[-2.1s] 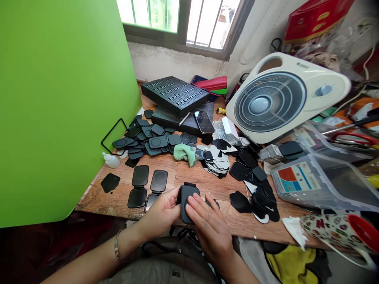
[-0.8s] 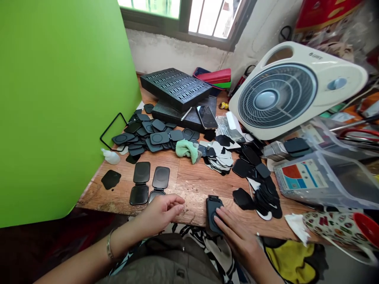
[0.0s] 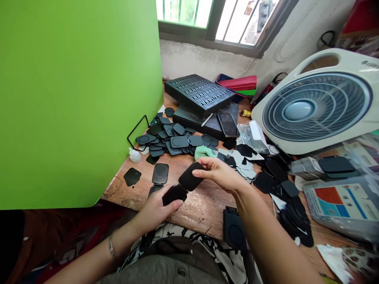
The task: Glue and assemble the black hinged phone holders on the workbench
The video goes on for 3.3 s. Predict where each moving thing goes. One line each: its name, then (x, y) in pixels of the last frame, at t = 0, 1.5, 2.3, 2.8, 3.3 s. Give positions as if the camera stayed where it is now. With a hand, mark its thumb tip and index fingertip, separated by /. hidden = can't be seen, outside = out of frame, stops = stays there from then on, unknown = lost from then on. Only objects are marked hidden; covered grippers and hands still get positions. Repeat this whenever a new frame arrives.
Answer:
black hinged phone holder: (183, 186) (235, 230) (239, 231) stops
black hinged phone holder: (159, 184) (162, 184) (198, 197) (223, 205) (193, 204)
left hand: (181, 201)/(181, 190) (167, 191)/(157, 179) (194, 201)/(196, 201) (217, 185)/(229, 193) (197, 194)/(197, 190)
right hand: (192, 175)/(191, 174) (238, 251)/(237, 228) (205, 181)/(203, 179) (210, 226)/(215, 201) (201, 209)/(200, 189)

